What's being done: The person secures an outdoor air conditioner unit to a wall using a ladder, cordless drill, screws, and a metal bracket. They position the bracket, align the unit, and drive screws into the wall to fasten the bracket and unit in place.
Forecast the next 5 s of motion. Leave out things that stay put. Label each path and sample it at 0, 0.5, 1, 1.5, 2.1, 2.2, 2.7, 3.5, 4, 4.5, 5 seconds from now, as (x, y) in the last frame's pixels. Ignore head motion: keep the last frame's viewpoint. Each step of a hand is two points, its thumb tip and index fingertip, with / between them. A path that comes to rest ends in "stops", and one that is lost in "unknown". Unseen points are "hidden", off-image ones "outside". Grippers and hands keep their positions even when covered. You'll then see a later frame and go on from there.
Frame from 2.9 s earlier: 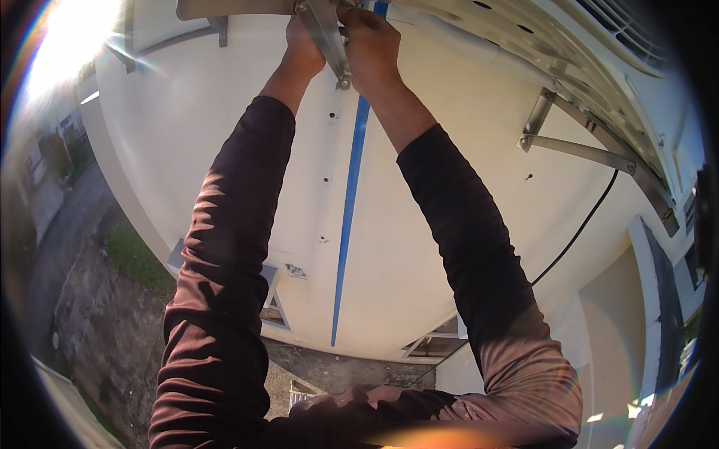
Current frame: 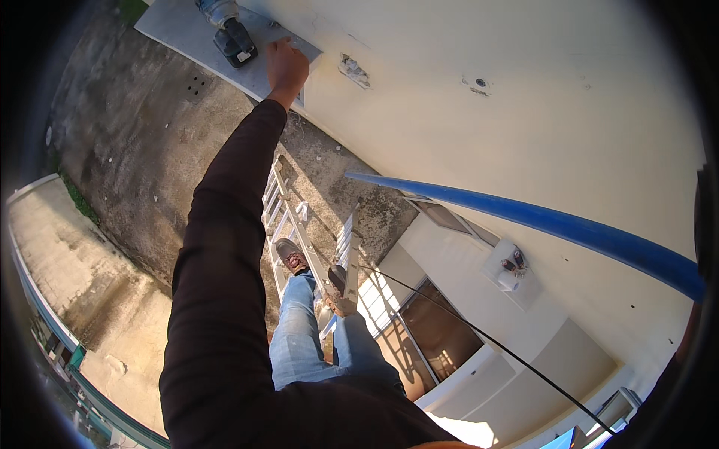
steel bolt with washer: hidden hidden (328, 275) (351, 418) outside outside outside outside outside outside outside
small metal nut: hidden hidden hidden (345, 419) outside outside outside outside outside outside hidden
left hand: (295, 46)/(290, 35) (286, 33)/(279, 28) (344, 284)/(342, 278) (350, 419)/(344, 420) outside outside outside/(402, 445) outside outside outside outside

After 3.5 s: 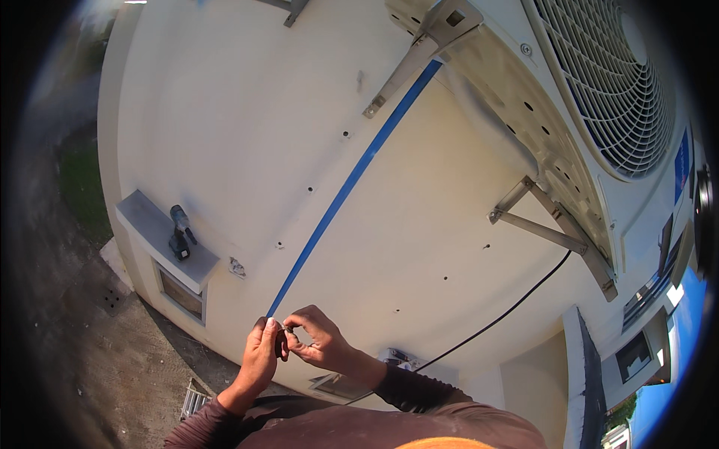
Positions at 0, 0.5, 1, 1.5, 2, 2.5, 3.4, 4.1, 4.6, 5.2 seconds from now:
steel bolt with washer: (282, 327) (292, 330) (289, 333) (283, 340) (283, 340) (280, 342) (271, 331) (383, 203) (475, 4) hidden
left hand: (273, 323)/(284, 334) (282, 323)/(288, 338) (278, 330)/(291, 342) (270, 333)/(286, 343) (271, 334)/(283, 341) (273, 332)/(275, 353) (259, 329)/(274, 338) (269, 328)/(278, 340) stops
right hand: (288, 338)/(288, 321) (296, 335)/(298, 322) (293, 341)/(295, 325) (288, 348)/(288, 332) (290, 347)/(291, 333) (288, 351)/(285, 338) (280, 340)/(278, 325) (398, 211)/(408, 198) (511, 8)/outside (492, 7)/outside

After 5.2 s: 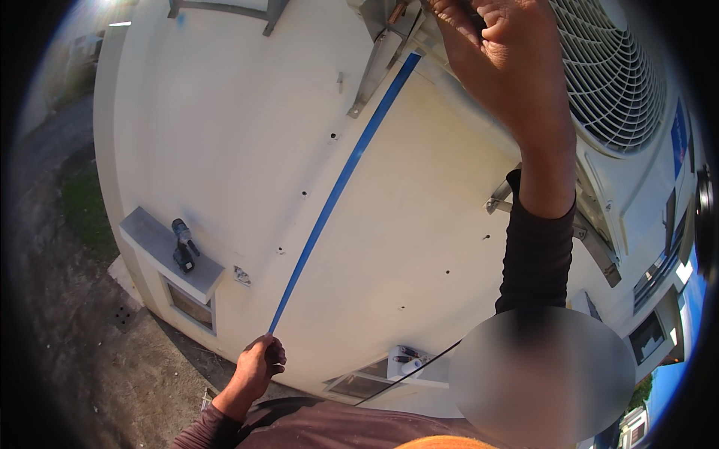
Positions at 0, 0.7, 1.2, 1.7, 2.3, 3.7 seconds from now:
steel bolt with washer: hidden hidden hidden (369, 35) (378, 17) (357, 29)
left hand: (268, 336)/(275, 346) (251, 280)/(280, 276) (270, 194)/(321, 187) outside outside outside
right hand: outside (285, 312)/(282, 286) (307, 225)/(324, 187) (367, 55)/(382, 43) (364, 37)/(371, 35) (371, 41)/(339, 26)

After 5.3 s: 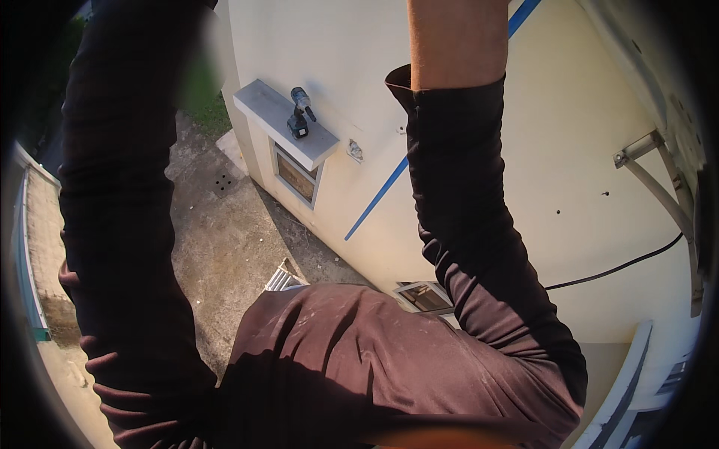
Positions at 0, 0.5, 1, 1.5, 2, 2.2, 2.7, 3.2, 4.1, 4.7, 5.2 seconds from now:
blue and black cordless impact wrench: (299, 112) (299, 112) (299, 112) (299, 114) (297, 130) (319, 182) (384, 200) (471, 73) outside outside outside
long black socket: (310, 114) (310, 114) (310, 114) (288, 135) (271, 153) (280, 142) (326, 89) outside outside hidden hidden

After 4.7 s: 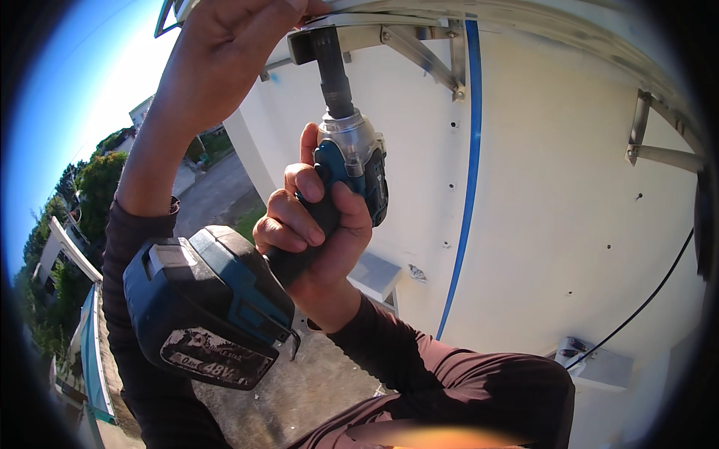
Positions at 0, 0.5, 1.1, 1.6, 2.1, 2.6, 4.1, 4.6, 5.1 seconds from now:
blue and black cordless impact wrench: (298, 238) (301, 230) (308, 227) (328, 231) (345, 248) (360, 234) (358, 273) (447, 330) (549, 338)
long black socket: (331, 72) (338, 71) (342, 73) (352, 70) (371, 69) (390, 73) (394, 116) (428, 232) (584, 258)
left hand: (289, 6)/(315, 11) (283, 5)/(312, 9) (286, 7)/(310, 10) (284, 10)/(310, 10) (289, 10)/(310, 10) (292, 26)/(311, 14) (332, 48)/(365, 64) (414, 198)/(439, 196) (577, 224)/(595, 232)
right hand: (345, 187)/(317, 127) (336, 186)/(320, 127) (336, 190)/(319, 127) (345, 189)/(327, 135) (353, 197)/(325, 147) (333, 196)/(314, 155) (374, 245)/(339, 237) (445, 332)/(427, 309) (516, 332)/(511, 310)

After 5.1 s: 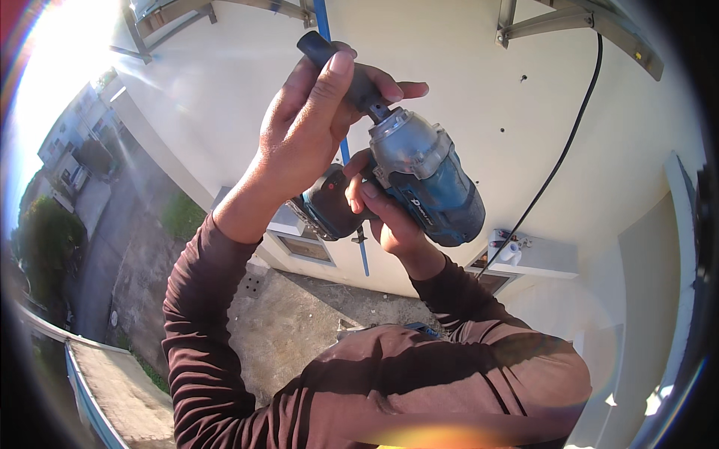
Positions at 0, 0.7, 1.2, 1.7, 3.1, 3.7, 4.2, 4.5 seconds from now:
blue and black cordless impact wrench: (399, 185) (465, 199) (472, 208) (504, 200) (495, 192) (551, 150) (551, 145) (544, 136)
long black socket: (340, 72) (447, 84) (451, 97) (449, 38) (482, 60) (592, 66) (600, 72) (588, 68)
left hand: (329, 53)/(372, 59) outside/(434, 18) (453, 13)/(454, 44) outside/(454, 8) (515, 56)/(519, 90) unknown
right hand: (361, 186)/(352, 169) (422, 189)/(421, 165) (425, 198)/(480, 122) (465, 188)/(498, 112) (463, 172)/(498, 107) (539, 133)/(533, 110) (549, 136)/(542, 110) (541, 134)/(534, 107)

